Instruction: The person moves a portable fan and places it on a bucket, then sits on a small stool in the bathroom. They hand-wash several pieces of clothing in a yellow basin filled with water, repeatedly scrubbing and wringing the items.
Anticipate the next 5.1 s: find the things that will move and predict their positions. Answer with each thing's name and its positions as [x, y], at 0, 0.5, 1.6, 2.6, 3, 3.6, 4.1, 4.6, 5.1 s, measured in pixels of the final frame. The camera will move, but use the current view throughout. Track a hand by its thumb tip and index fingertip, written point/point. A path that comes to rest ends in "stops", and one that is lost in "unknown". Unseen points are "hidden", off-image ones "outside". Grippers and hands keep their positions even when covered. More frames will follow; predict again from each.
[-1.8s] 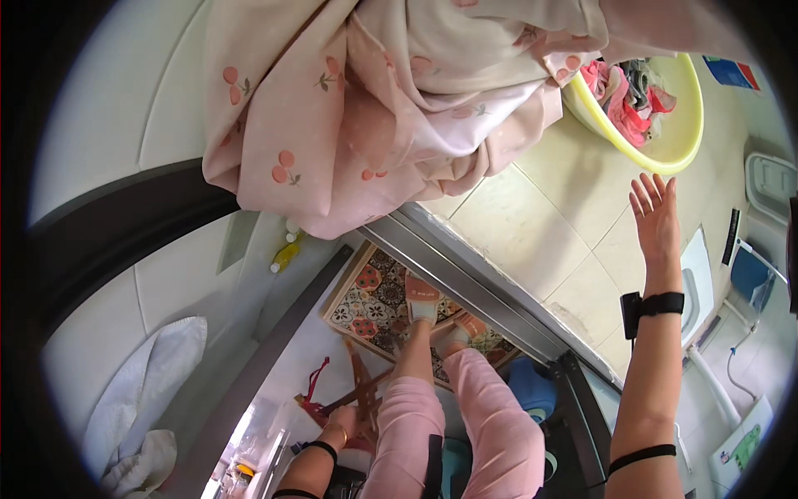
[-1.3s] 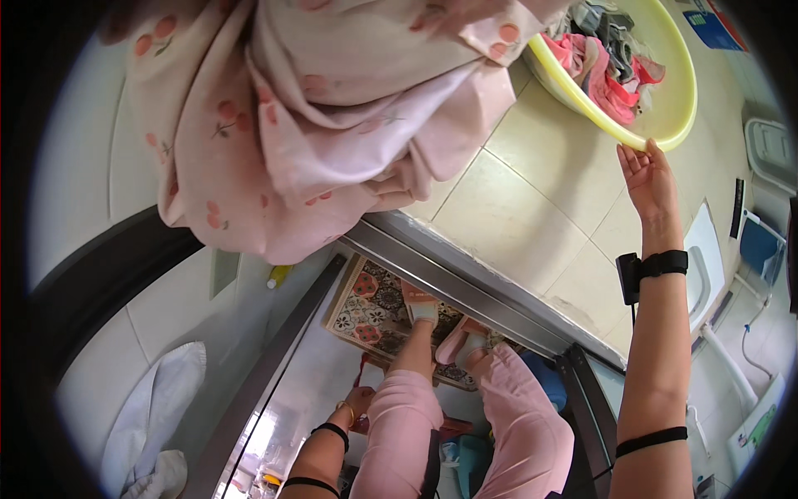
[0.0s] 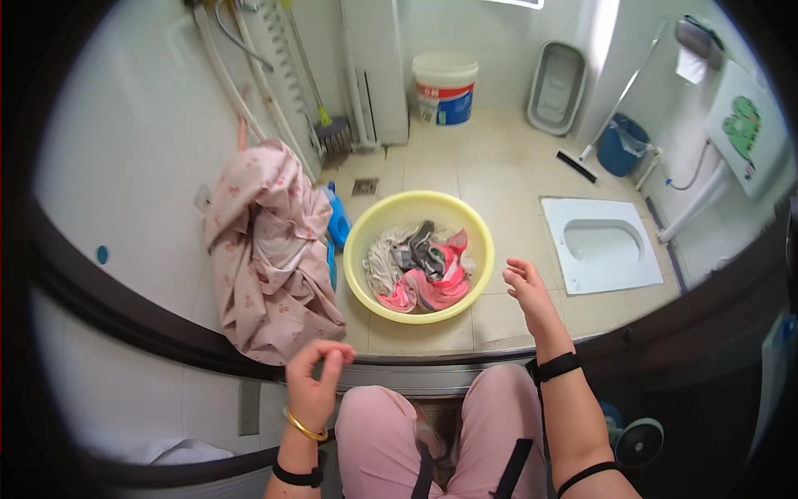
yellow plastic basin: [419, 256] [419, 256] [419, 256] [419, 256] [410, 276] [412, 268] stops
grey garment with white flowers: [421, 252] [421, 252] [416, 256] [416, 230] [392, 230] [400, 265] [421, 265] [398, 272] [412, 259]
bright pink garment: [431, 287] [431, 287] [431, 287] [427, 280] [406, 271] stops
right hand: [504, 272]/[506, 262] [542, 278]/[528, 266] [433, 276]/[439, 264] [442, 179]/[442, 175] [425, 170]/[426, 167] [409, 275]/[423, 268] [451, 245]/[452, 253] [414, 256]/[421, 251] [454, 229]/[448, 228]

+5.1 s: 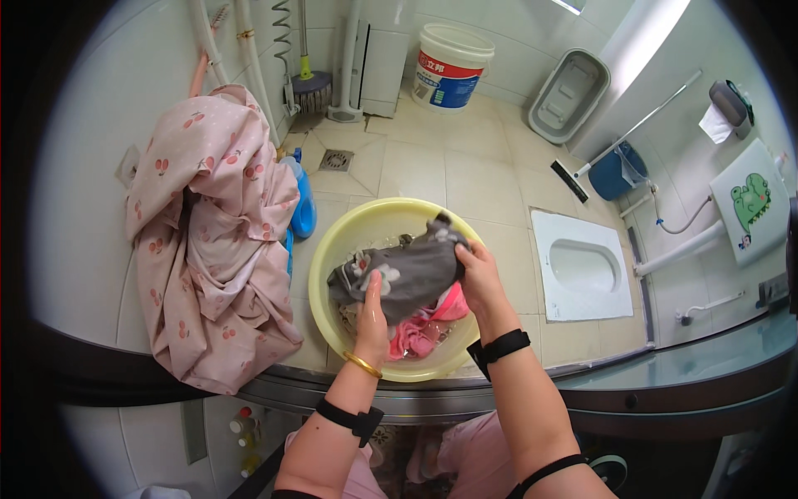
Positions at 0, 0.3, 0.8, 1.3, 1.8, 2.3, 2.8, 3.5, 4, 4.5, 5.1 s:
grey garment with white flowers: [401, 272] [381, 283] [364, 275] [401, 281] [392, 275] [357, 272] [411, 272] [426, 275] [492, 266] [519, 259] [492, 268]
left hand: [372, 273]/[396, 267] [368, 274]/[407, 276] [379, 277]/[400, 281] [382, 278]/[389, 276] [391, 278]/[414, 278] [371, 281]/[389, 285] [368, 270]/[407, 270] [386, 283]/[405, 284] [350, 256]/[381, 252] [353, 271]/[375, 263] [376, 278]/[394, 277]
right hand: [457, 242]/[448, 238] [414, 301]/[407, 303] [383, 291]/[395, 286] [445, 255]/[438, 247] [400, 278]/[411, 276] [376, 289]/[391, 286] [416, 269]/[412, 259] [405, 277]/[416, 286] [422, 278]/[402, 278] [391, 285]/[398, 288] [389, 278]/[396, 285]

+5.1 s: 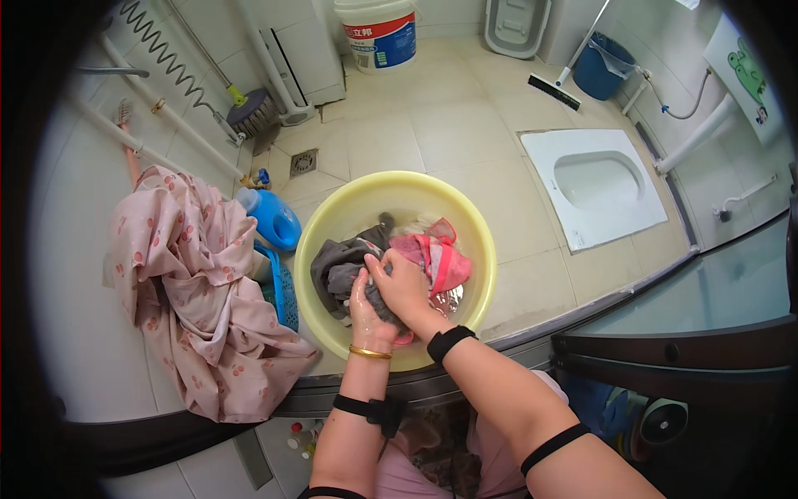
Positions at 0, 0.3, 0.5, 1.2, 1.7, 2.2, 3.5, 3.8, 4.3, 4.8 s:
grey garment with white flowers: [352, 269] [354, 276] [346, 280] [305, 280] stops
bright pink garment: [435, 259] [435, 259] [410, 287] [395, 282] [369, 275] [382, 273] [365, 284] [391, 291] [390, 283] [395, 294]
left hand: [353, 270]/[372, 262] [310, 262]/[330, 251] [318, 263]/[330, 255] [370, 306]/[361, 308] [335, 272]/[337, 254] [354, 287]/[348, 269] [329, 262]/[348, 258] [364, 256]/[384, 257] [350, 277]/[366, 272] [364, 258]/[384, 253]
right hand: [360, 268]/[373, 271] [369, 273]/[390, 262] [422, 278]/[433, 242] [387, 236]/[383, 212] [391, 221]/[402, 208] [422, 200]/[417, 211] [376, 241]/[377, 241] [361, 271]/[371, 258] [351, 280]/[364, 277] [405, 238]/[415, 243]

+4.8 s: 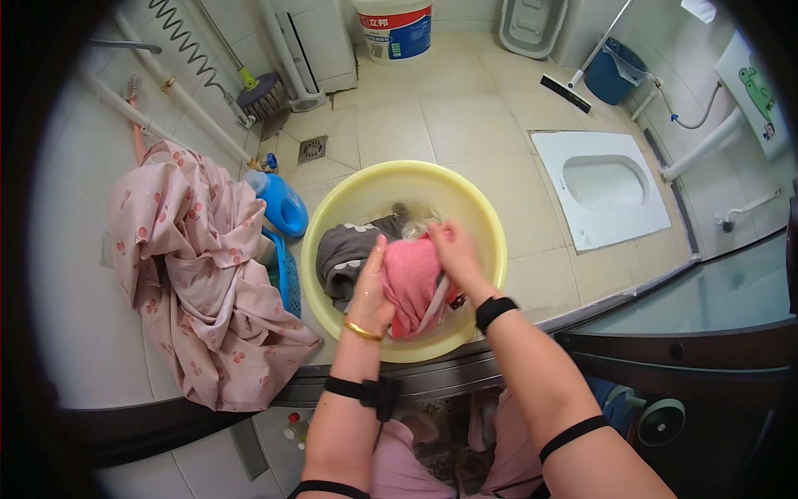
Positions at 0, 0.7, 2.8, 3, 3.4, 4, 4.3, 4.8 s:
bright pink garment: [414, 282] [422, 228] [382, 258] [376, 260] [414, 230] [413, 247] [414, 269] [392, 261]
left hand: [382, 246]/[401, 242] [353, 257]/[361, 246] [298, 239]/[306, 237] [336, 233]/[341, 230] [349, 261]/[346, 256] [393, 247]/[417, 246] [384, 250]/[411, 243] [360, 254]/[378, 251]
right hand: [423, 229]/[431, 234] [479, 173]/[465, 175] [406, 183]/[416, 156] [392, 265]/[399, 230] [462, 162]/[447, 164] [389, 251]/[402, 243] [402, 242]/[410, 239] [403, 231]/[400, 231]

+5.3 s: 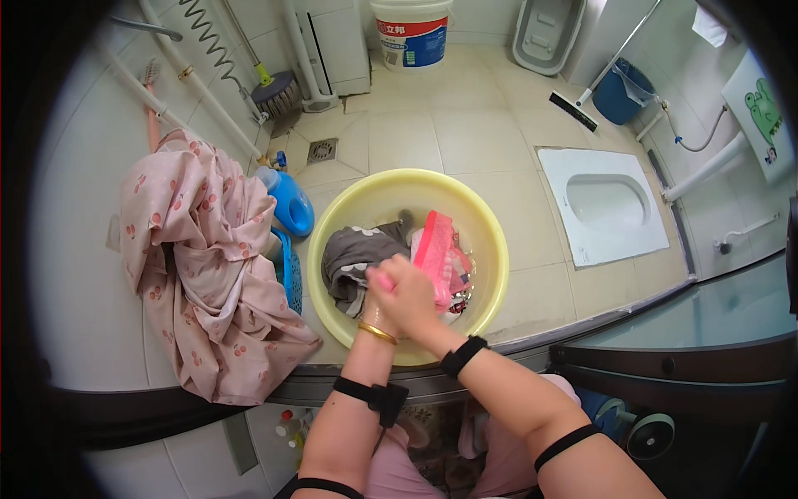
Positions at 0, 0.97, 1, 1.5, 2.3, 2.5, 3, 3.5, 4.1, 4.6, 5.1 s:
bright pink garment: [429, 259] [442, 260] [426, 266] [418, 273] [441, 260] [443, 265] [432, 280] [406, 266] [437, 266] [419, 279] [378, 259]
left hand: [379, 267]/[407, 257] [385, 263]/[413, 266] [370, 270]/[397, 275] [384, 259]/[390, 259] [389, 261]/[412, 253] [403, 259]/[427, 255] [426, 277]/[434, 267] [354, 254]/[368, 244] [383, 252]/[415, 246] [399, 261]/[398, 253] [287, 251]/[306, 232]
right hand: [383, 268]/[391, 269] [389, 270]/[398, 267] [373, 280]/[383, 274] [442, 270]/[447, 269] [378, 277]/[387, 275] [401, 262]/[406, 260] [418, 236]/[424, 246] [413, 251]/[408, 234] [391, 263]/[399, 266] [415, 218]/[390, 239] [412, 262]/[406, 244]

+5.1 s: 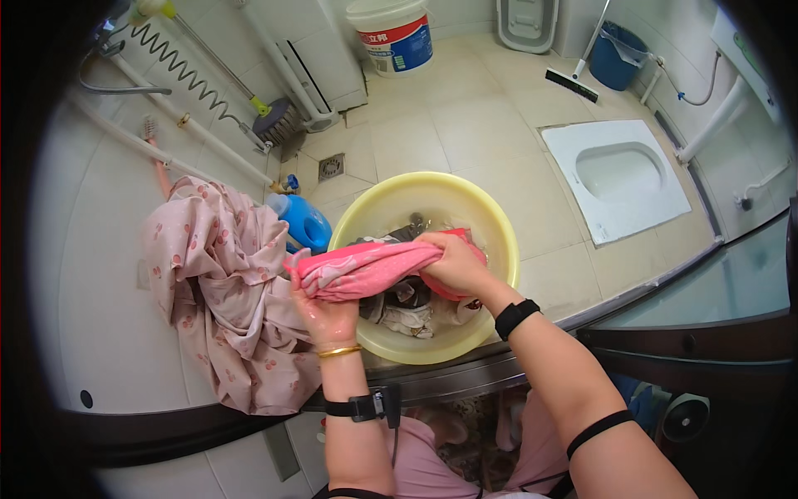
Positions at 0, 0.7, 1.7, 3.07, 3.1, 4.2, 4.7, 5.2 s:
bright pink garment: [380, 267] [410, 281] [402, 253] [389, 253] [383, 262] [424, 281] [429, 275] [425, 285]
left hand: [293, 272]/[308, 251] [362, 291]/[378, 271] [311, 254]/[324, 239] [370, 254]/[396, 247] [377, 261]/[400, 257] [366, 258]/[390, 250] [404, 259]/[435, 253] [374, 257]/[403, 249]
right hand: [415, 265]/[408, 248] [376, 294]/[386, 279] [453, 249]/[442, 238] [410, 270]/[410, 249] [389, 293]/[390, 272] [440, 254]/[437, 252] [416, 260]/[430, 254] [437, 255]/[441, 253]

